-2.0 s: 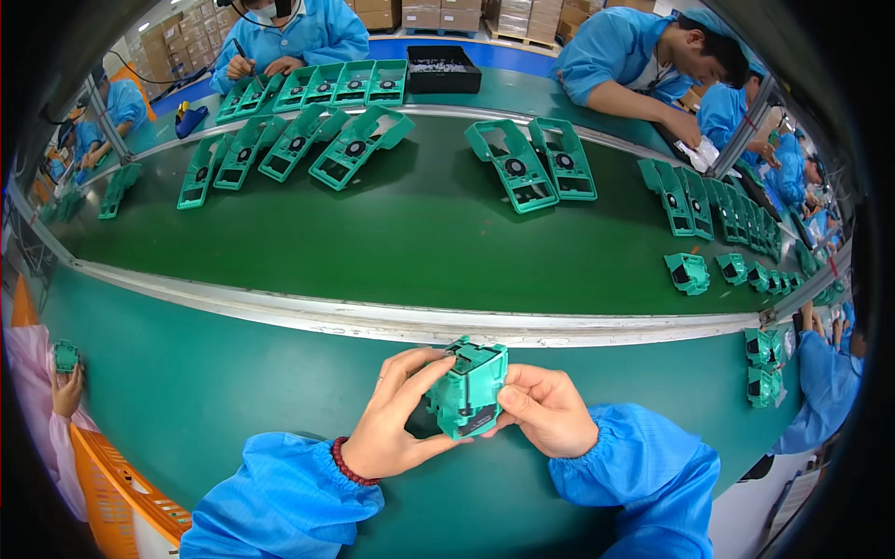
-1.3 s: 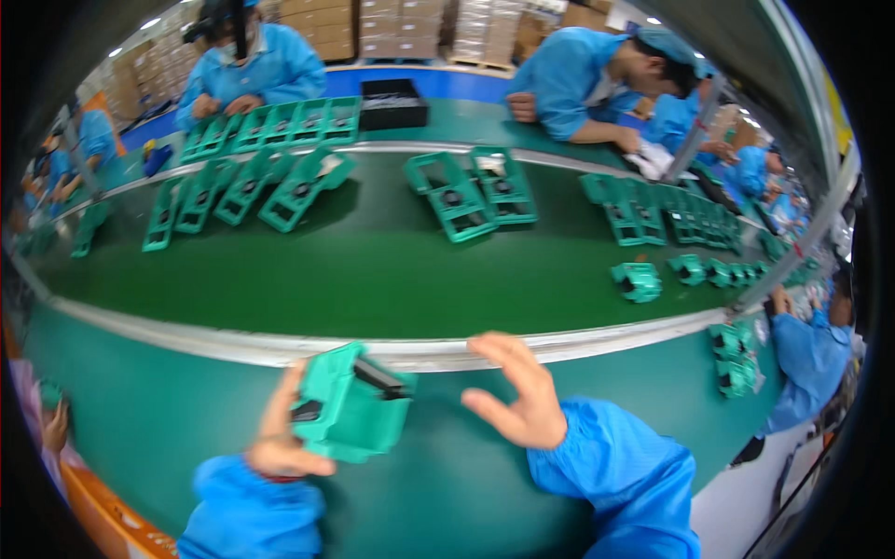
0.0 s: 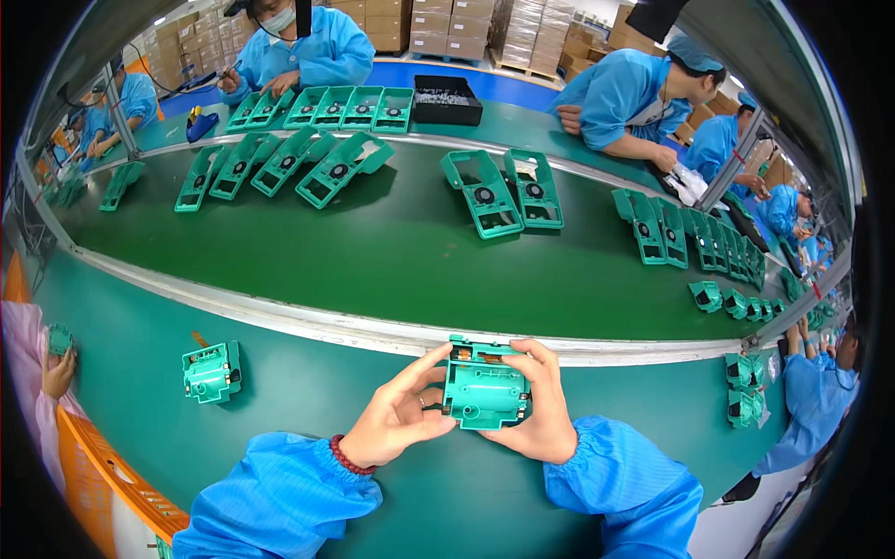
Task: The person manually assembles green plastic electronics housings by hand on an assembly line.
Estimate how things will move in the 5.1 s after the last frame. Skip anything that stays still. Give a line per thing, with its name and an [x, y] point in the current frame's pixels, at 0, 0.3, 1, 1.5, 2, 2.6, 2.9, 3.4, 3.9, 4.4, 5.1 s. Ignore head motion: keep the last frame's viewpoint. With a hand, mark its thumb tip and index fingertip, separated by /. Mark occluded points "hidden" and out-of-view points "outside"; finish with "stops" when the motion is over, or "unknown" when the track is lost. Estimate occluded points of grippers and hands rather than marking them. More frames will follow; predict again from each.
green plastic housing with orange ribbon cable: [485, 384] [475, 376] [498, 377] [520, 388] [519, 397] [515, 400] [370, 390] [304, 407] stops
green plastic housing with orange ribbon cable: [705, 295] [705, 295] [705, 295] [705, 295] [705, 295] [705, 295] [705, 295] [705, 295] [694, 294] [685, 297] [568, 393]
left hand: [451, 423]/[448, 347] [444, 413]/[439, 344] [459, 417]/[449, 347] [470, 428]/[455, 349] [497, 443]/[490, 369] [469, 462]/[476, 360] [357, 425]/[370, 353] [229, 434]/[232, 362] [485, 444]/[504, 408] [513, 427]/[523, 404] [544, 442]/[535, 358]
right hand: [480, 421]/[506, 357] [489, 420]/[512, 339] [533, 382]/[501, 367] [550, 407]/[516, 366] [535, 411]/[515, 391] [530, 432]/[542, 378] [541, 412]/[544, 379] [652, 308]/[668, 284] [673, 313]/[705, 286] [669, 315]/[696, 296] [547, 433]/[579, 364]

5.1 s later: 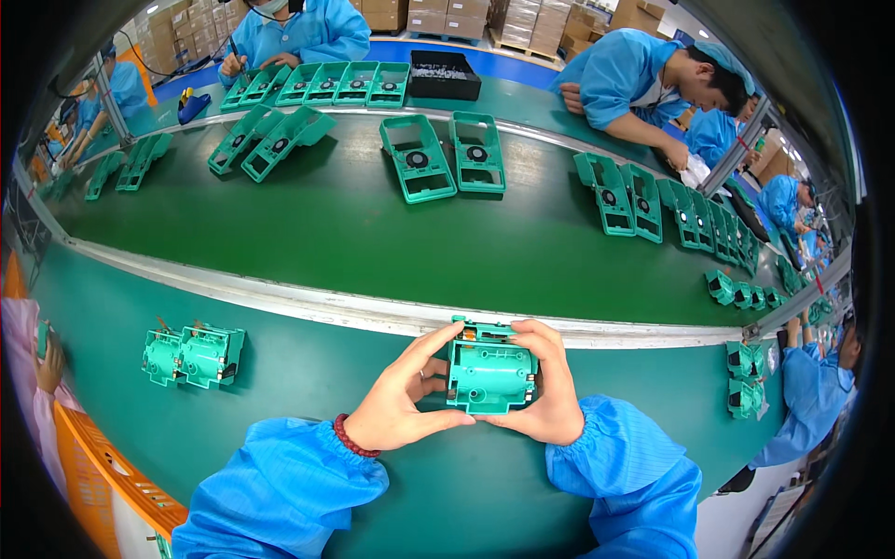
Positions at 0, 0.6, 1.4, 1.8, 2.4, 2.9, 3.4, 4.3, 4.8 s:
green plastic housing with orange ribbon cable: [491, 368] [495, 358] [514, 371] [493, 369] [498, 383] [269, 380] [309, 390] stops
green plastic housing with orange ribbon cable: [720, 286] [720, 286] [720, 286] [720, 286] [720, 286] [720, 286] [709, 288] [545, 379] [558, 375]
left hand: [470, 422]/[461, 325] [463, 400]/[455, 319] [485, 416]/[479, 328] [496, 425]/[484, 339] [474, 440]/[492, 342] [263, 428]/[268, 359] [453, 429]/[471, 383] [534, 429]/[521, 351] [530, 424]/[519, 335]
right hand: [481, 413]/[512, 336] [537, 366]/[507, 337] [554, 396]/[521, 348] [524, 415]/[545, 344] [526, 423]/[559, 338] [569, 359]/[585, 314] [706, 308]/[715, 299] [544, 421]/[578, 348] [553, 428]/[582, 340]

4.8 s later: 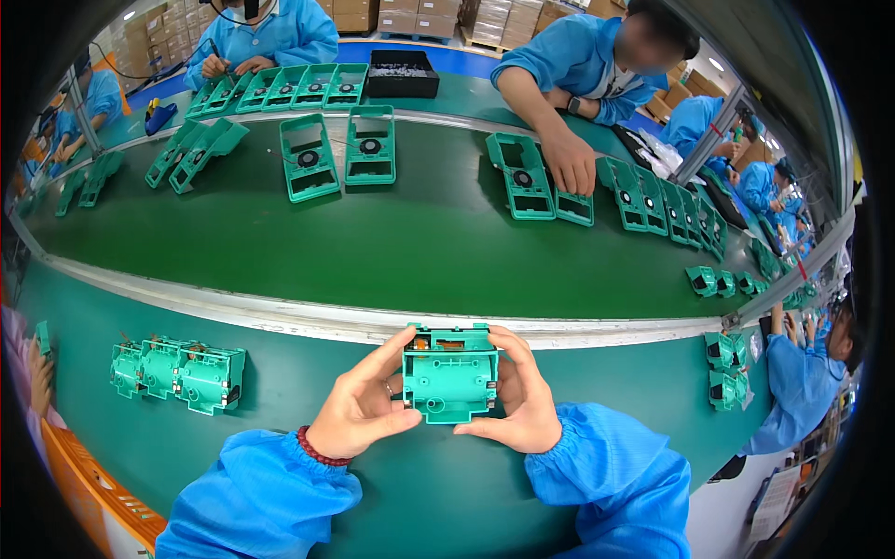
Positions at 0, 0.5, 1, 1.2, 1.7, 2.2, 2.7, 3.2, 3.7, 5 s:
green plastic housing with orange ribbon cable: [450, 373] [460, 375] [463, 383] [462, 381] [424, 363] [422, 399] [322, 417] [258, 398] [279, 360] hidden
left hand: [423, 426]/[411, 329] [425, 425]/[417, 337] [429, 426]/[404, 329] [433, 428]/[409, 333] [421, 427]/[415, 344] [414, 429]/[429, 348] [220, 336]/[226, 299] [209, 296]/[213, 278] [221, 292]/[228, 282] unknown
right hand: [460, 431]/[487, 334] [502, 390]/[469, 352] [511, 395]/[471, 353] [508, 395]/[473, 354] [486, 410]/[487, 358] [482, 404]/[500, 347] [375, 403]/[360, 333] [299, 381]/[264, 304] [286, 361]/[267, 301] unknown

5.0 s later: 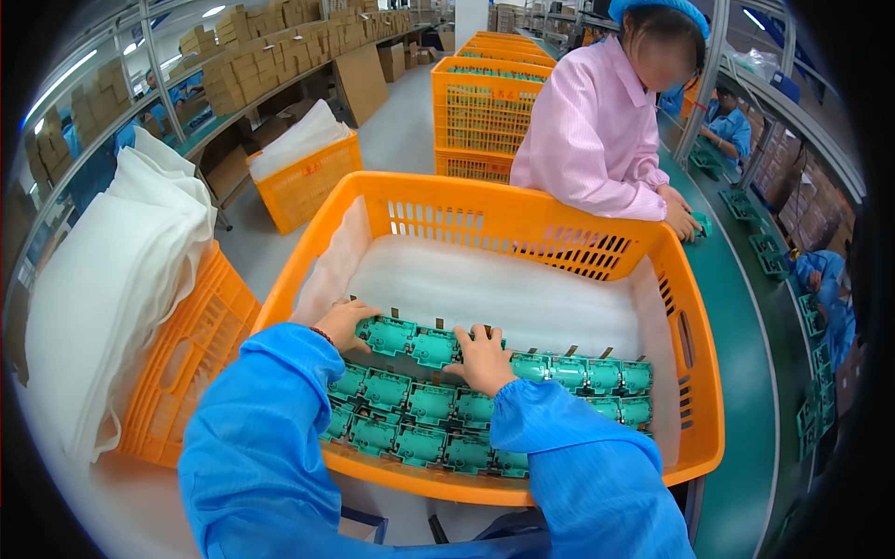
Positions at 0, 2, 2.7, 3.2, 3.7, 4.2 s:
left hand: [366, 351]/[381, 313] [821, 309]/[826, 307] unknown

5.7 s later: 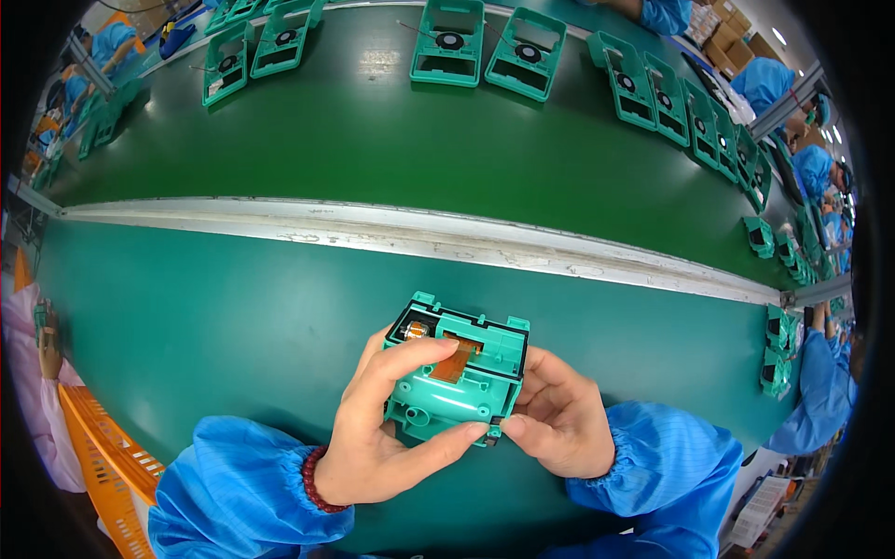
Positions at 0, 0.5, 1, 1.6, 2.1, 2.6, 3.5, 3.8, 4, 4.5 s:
green plastic housing with orange ribbon cable: [454, 369] [462, 378] [472, 377] [486, 377] [493, 378] [499, 379] [508, 383] [513, 382] stops
left hand: [471, 438]/[451, 351] [480, 435]/[458, 362] [480, 430]/[464, 360] [495, 432]/[481, 366] [501, 434]/[487, 371] [508, 429]/[474, 370] [514, 431]/[493, 381] [522, 431]/[506, 379] [523, 430]/[506, 378] [530, 430]/[519, 381]
right hand: [496, 428]/[492, 343] [504, 437]/[496, 352] [508, 434]/[500, 355] [516, 434]/[511, 348] [525, 435]/[522, 345] [534, 432]/[526, 346] [540, 437]/[532, 357] [544, 434]/[538, 356] [548, 435]/[540, 354] [552, 431]/[546, 354]

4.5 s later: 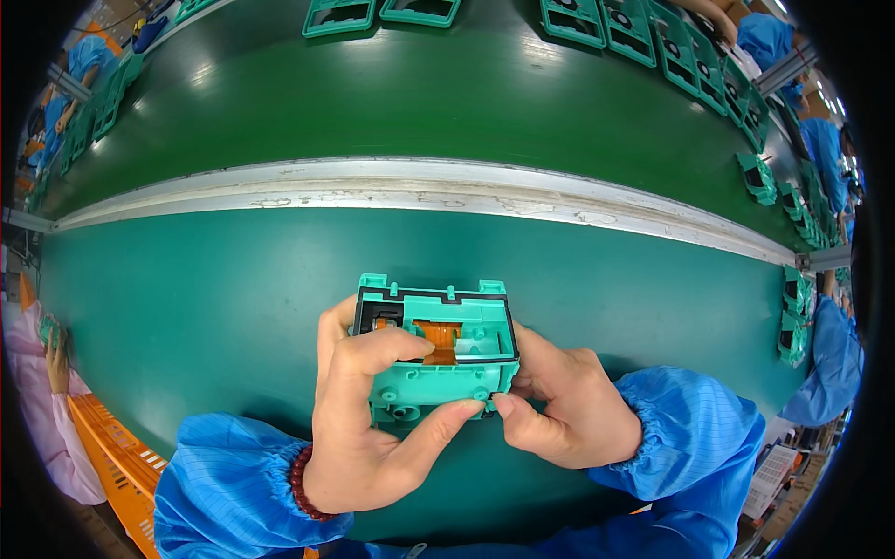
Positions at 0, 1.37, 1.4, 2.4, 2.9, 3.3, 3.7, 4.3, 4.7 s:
green plastic housing with orange ribbon cable: [434, 347] [526, 372] [530, 374] [576, 303] [565, 383] [164, 295] [132, 386] stops
green plastic housing with orange ribbon cable: [757, 177] [757, 177] [757, 177] [757, 177] [757, 177] [757, 177] [742, 171] [633, 305] [633, 303]
left hand: [464, 404]/[426, 343] [505, 409]/[427, 316] [506, 411]/[435, 320] [515, 379]/[469, 253] [400, 357]/[566, 303] [192, 348]/[136, 261] [147, 344]/[78, 289] [625, 375]/[596, 226] [618, 376]/[597, 228]
right hand: [492, 407]/[482, 308] [612, 331]/[549, 303] [609, 329]/[550, 304] [622, 330]/[591, 279] [630, 369]/[641, 314] [724, 199]/[740, 172] [738, 200]/[760, 158] [635, 357]/[687, 264] [699, 322]/[644, 267]

